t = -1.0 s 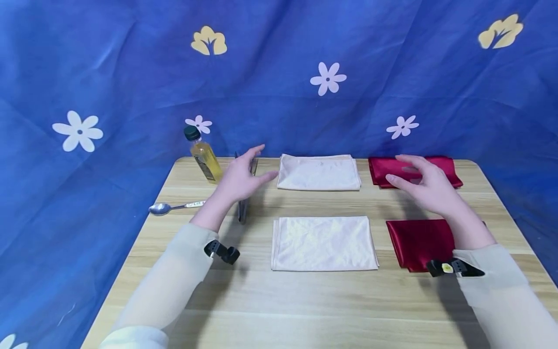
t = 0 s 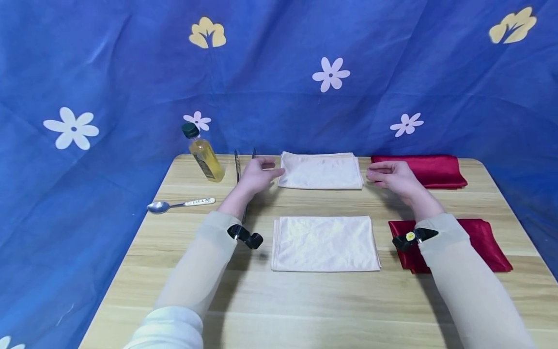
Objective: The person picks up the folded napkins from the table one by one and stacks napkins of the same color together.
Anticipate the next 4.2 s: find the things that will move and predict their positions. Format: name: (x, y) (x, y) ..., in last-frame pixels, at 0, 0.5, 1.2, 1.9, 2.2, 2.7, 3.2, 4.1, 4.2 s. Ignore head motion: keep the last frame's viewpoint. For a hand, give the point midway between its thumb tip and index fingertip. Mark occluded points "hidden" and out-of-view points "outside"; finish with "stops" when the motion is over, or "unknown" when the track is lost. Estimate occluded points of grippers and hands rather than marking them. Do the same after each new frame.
left hand: (264, 166) (265, 168) (271, 177) (269, 173) (270, 172) stops
right hand: (355, 171) (346, 172) (344, 178) (343, 173) (343, 174) (343, 174) (344, 178) (348, 171) (349, 171)

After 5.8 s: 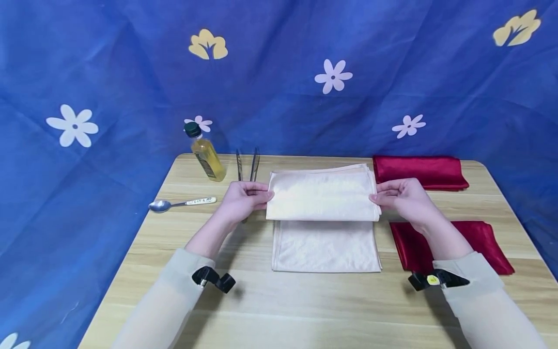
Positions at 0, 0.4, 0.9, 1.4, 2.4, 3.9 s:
folded white satin napkin: (323, 195) (325, 209) (327, 224) (329, 234) (327, 242) (327, 242)
left hand: (257, 194) (257, 210) (258, 223) (261, 230) (264, 240) (264, 239)
right hand: (358, 195) (362, 209) (363, 227) (364, 238) stops

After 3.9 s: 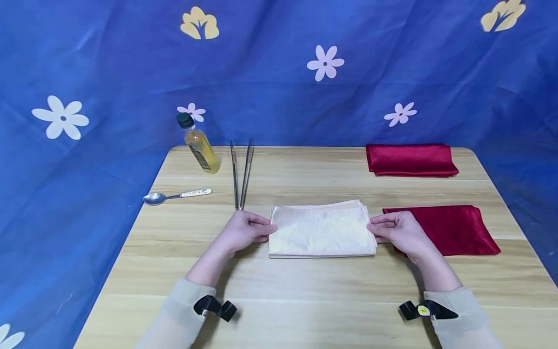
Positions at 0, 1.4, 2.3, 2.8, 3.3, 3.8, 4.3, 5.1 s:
left hand: (259, 228) (296, 188) (333, 170) (351, 160) (358, 157) (366, 156) (360, 158) (358, 159)
right hand: (355, 226) (434, 190) (443, 173) (447, 166) unknown

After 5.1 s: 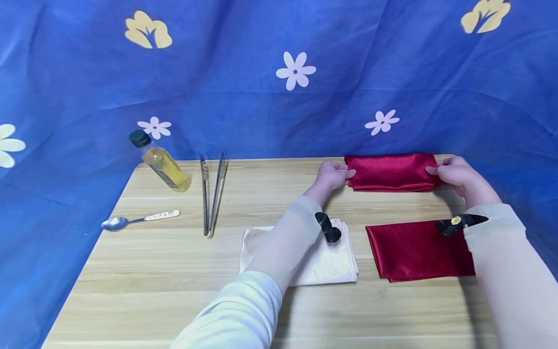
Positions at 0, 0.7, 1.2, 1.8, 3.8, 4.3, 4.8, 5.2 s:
folded red satin napkin: (392, 173) (393, 174) (394, 174) (393, 174) (413, 204) (418, 216) (430, 241) (433, 249)
left hand: (339, 170) (339, 170) (340, 170) (340, 170) (348, 199) (353, 214) (362, 238) (366, 251)

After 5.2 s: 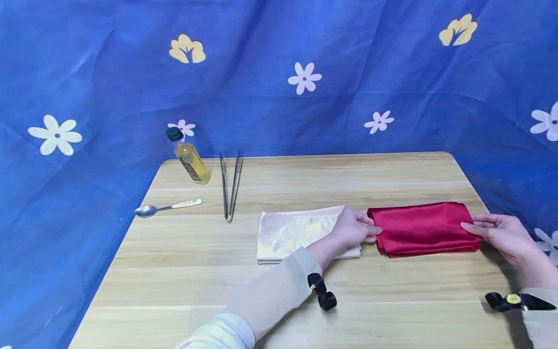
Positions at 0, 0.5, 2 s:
left hand: (367, 229) (364, 230) (353, 201)
right hand: (452, 222) (450, 221) (455, 197)

